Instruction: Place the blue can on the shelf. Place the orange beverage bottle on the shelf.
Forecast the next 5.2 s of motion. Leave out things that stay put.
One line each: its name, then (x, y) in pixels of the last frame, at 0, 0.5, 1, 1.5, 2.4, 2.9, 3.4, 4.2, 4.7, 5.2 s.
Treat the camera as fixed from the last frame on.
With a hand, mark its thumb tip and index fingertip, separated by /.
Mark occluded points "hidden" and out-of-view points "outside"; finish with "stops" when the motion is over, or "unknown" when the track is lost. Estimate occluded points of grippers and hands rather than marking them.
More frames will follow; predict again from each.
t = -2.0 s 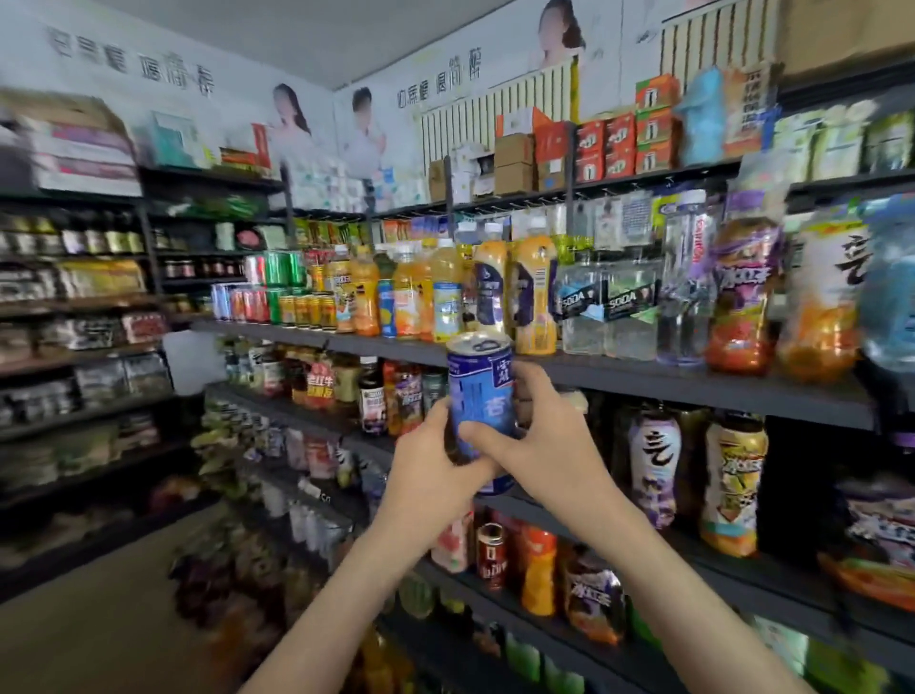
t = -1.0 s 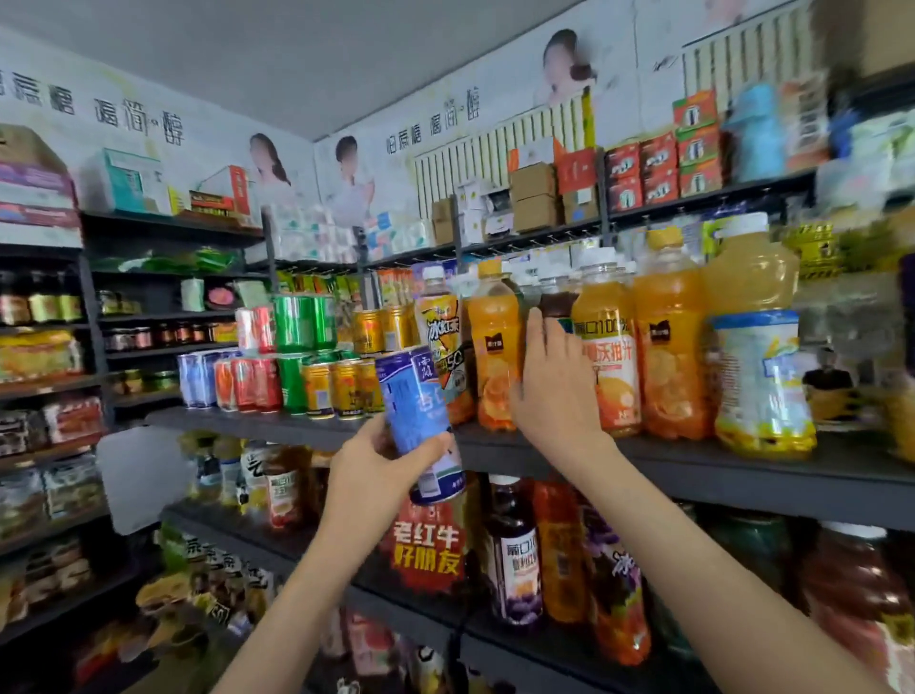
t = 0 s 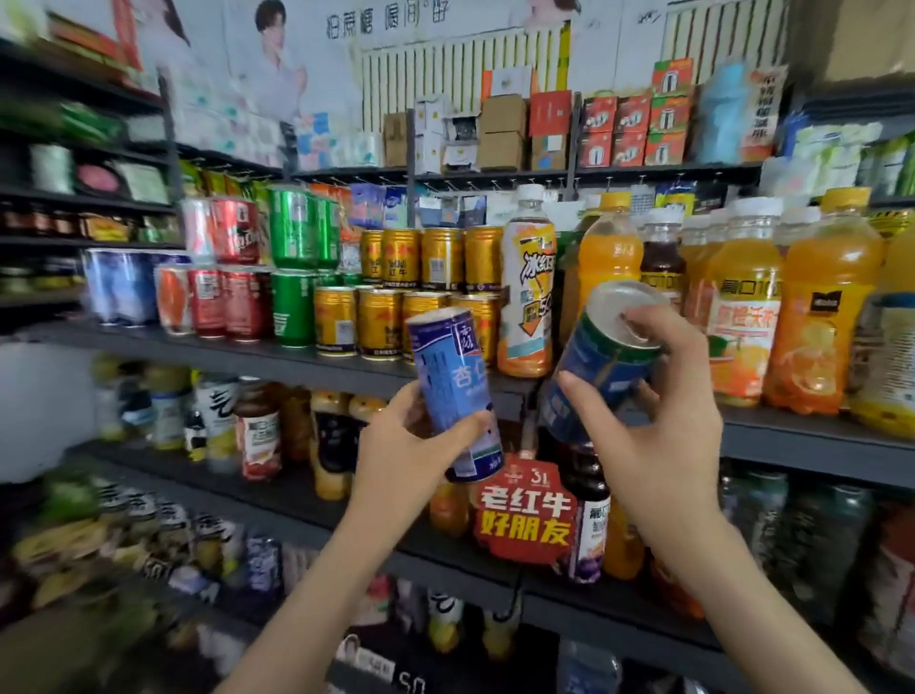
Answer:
blue almond drink can: (456, 393) outside outside outside outside outside (25, 263) (144, 288) stops
blue can with green top: (600, 365) (110, 380) outside (46, 298) (20, 279) outside outside (69, 279) (53, 265) hidden
left hand: (491, 418)/(464, 386) (15, 458)/(10, 423) outside outside outside (2, 290)/(4, 270) (14, 273)/(38, 234) (89, 281)/(75, 237) (74, 296)/(68, 248) (108, 356)/(119, 315)
right hand: (566, 378)/(621, 313) (98, 386)/(118, 306) outside/(29, 270) (48, 296)/(85, 256) (41, 272)/(66, 238) (8, 260)/(40, 227) (39, 263)/(40, 220) (153, 321)/(157, 253) (122, 301)/(112, 256) (140, 336)/(144, 295)

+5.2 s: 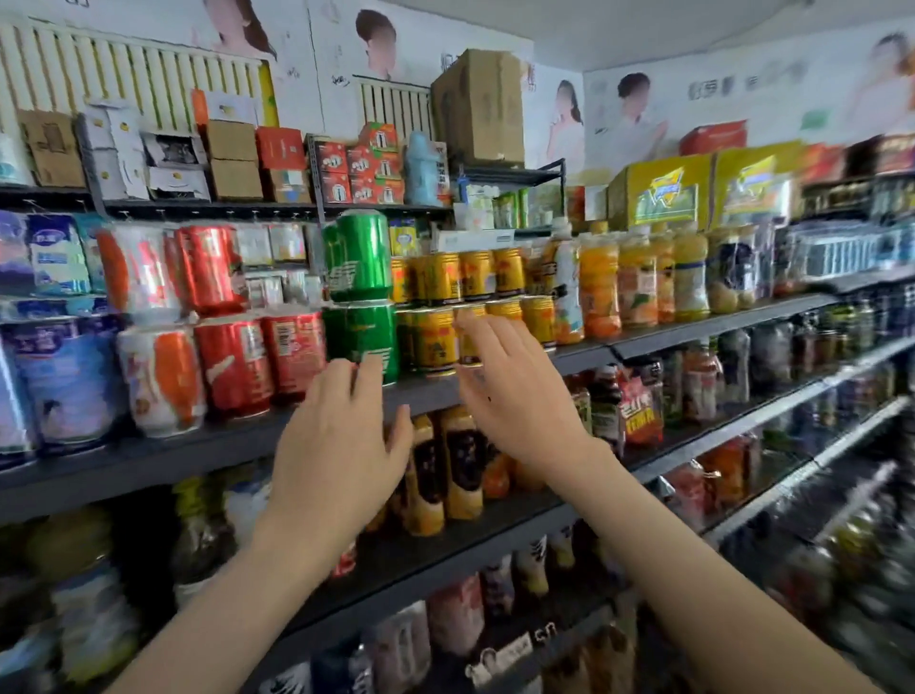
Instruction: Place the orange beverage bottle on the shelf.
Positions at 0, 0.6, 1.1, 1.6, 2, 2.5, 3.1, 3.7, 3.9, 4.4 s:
orange and white iced tea bottle: (563, 283) (563, 283) (564, 276) (632, 271) (704, 329) (821, 366) outside (863, 346) (846, 344) (820, 343)
left hand: (400, 417)/(376, 368) (595, 360)/(571, 329) (547, 346)/(542, 315) (635, 343)/(612, 314) (725, 385)/(722, 348) (836, 409)/(799, 375) (914, 395)/(880, 378) (809, 369)/(785, 354) (785, 369)/(770, 354) (795, 365)/(770, 355)
right hand: (462, 371)/(458, 325) (647, 358)/(646, 329) (562, 306)/(578, 284) (632, 305)/(636, 286) (719, 370)/(702, 335) (814, 395)/(797, 381) outside/(912, 370) (853, 361)/(856, 356) (837, 361)/(841, 352) (818, 356)/(817, 348)

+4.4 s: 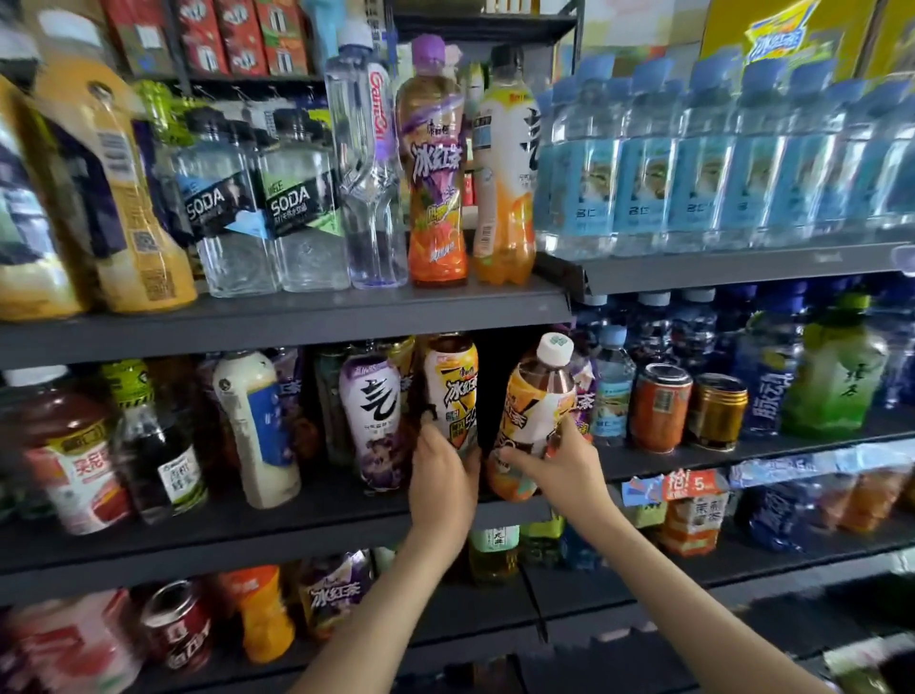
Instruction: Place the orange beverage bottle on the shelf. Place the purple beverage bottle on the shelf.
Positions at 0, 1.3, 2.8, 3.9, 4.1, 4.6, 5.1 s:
orange and white iced tea bottle: (532, 416) (501, 400) hidden hidden hidden hidden hidden
purple and white sparkling water bottle: (373, 418) (371, 410) outside outside outside outside outside
left hand: (476, 447)/(424, 412) (408, 450)/(341, 421) unknown
right hand: (501, 449)/(530, 424) (489, 449)/(530, 388) outside outside outside outside outside

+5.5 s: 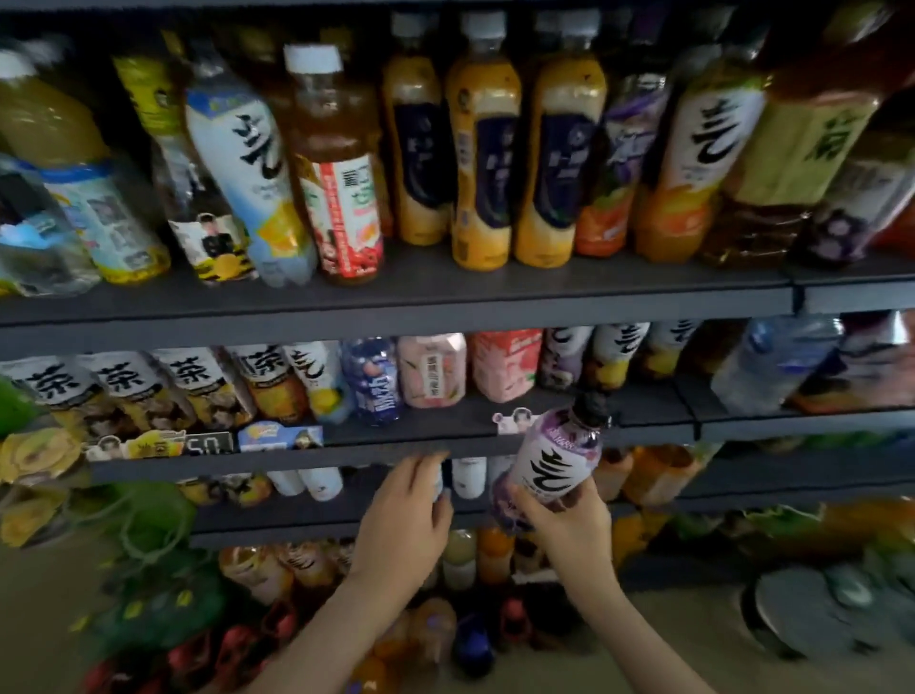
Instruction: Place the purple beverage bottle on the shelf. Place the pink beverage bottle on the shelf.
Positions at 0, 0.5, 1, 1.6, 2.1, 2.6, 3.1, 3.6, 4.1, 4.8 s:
purple and white sparkling water bottle: (552, 461) (652, 417) (645, 391) (646, 389) (539, 354) (529, 360) (529, 360) hidden hidden hidden
pink peach drink bottle: (506, 363) (506, 363) (507, 337) (525, 383) (412, 399) (484, 403) outside outside outside outside
left hand: (450, 502)/(446, 458) (529, 403)/(499, 358) (536, 359)/(471, 330) (544, 409)/(496, 374) (461, 410)/(402, 390) (514, 458)/(462, 398) outside outside outside outside
right hand: (512, 491)/(539, 465) (604, 435)/(632, 410) (598, 410)/(625, 388) (597, 403)/(619, 385) (513, 375)/(544, 353) (562, 384)/(572, 356) outside outside outside outside

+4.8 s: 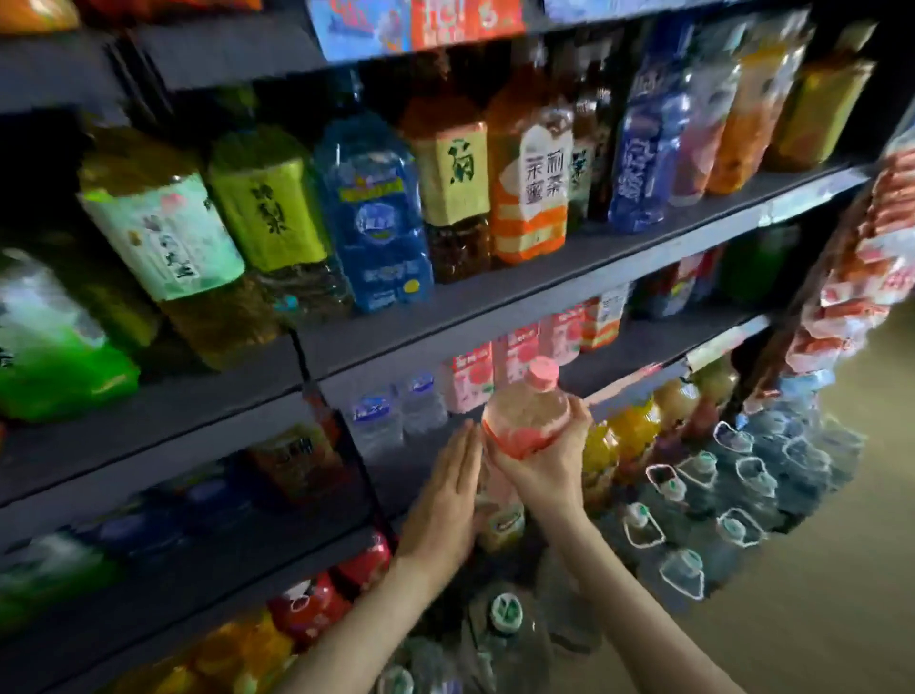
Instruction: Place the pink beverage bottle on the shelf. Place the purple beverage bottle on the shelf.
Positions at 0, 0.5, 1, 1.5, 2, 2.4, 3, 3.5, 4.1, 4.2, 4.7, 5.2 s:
pink peach drink bottle: (520, 436) (488, 377) (492, 305) (492, 305) (492, 305) (492, 305) (492, 305) (492, 305) hidden hidden hidden hidden
left hand: (483, 516)/(473, 421) (468, 409)/(448, 365) (510, 384)/(486, 314) unknown
right hand: (483, 447)/(547, 398) (453, 388)/(515, 342) (532, 339)/(536, 321) unknown

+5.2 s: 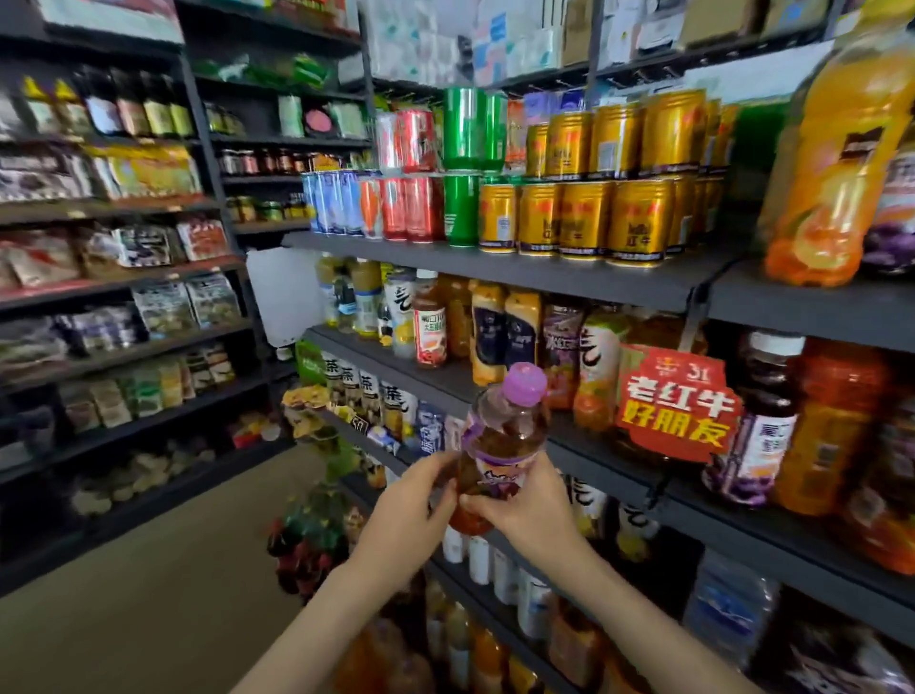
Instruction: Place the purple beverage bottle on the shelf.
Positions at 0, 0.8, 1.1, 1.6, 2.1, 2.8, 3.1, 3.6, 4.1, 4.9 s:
purple-capped iced tea bottle: (499, 448) (550, 448) (528, 427) (559, 397) (580, 381) (594, 382) (592, 384) (569, 386) (546, 395) (826, 642)
purple-capped iced tea bottle: (560, 353) (560, 353) (560, 353) (560, 353) (562, 341) (575, 344) (569, 347) (554, 351) (516, 372) (695, 542)
left hand: (455, 479)/(466, 451) (461, 440)/(467, 410) (459, 403)/(469, 379) (516, 389)/(529, 351) (545, 391)/(539, 344) (569, 378)/(547, 351) (561, 379)/(541, 352) (546, 383)/(533, 360) (501, 407)/(500, 366) (686, 619)/(658, 516)
right hand: (468, 505)/(489, 451) (504, 462)/(541, 440) (490, 438)/(529, 420) (524, 409)/(570, 391) (548, 401)/(602, 384) (563, 401)/(623, 387) (560, 405)/(620, 389) (540, 407)/(591, 386) (510, 416)/(564, 397) (720, 642)/(829, 623)

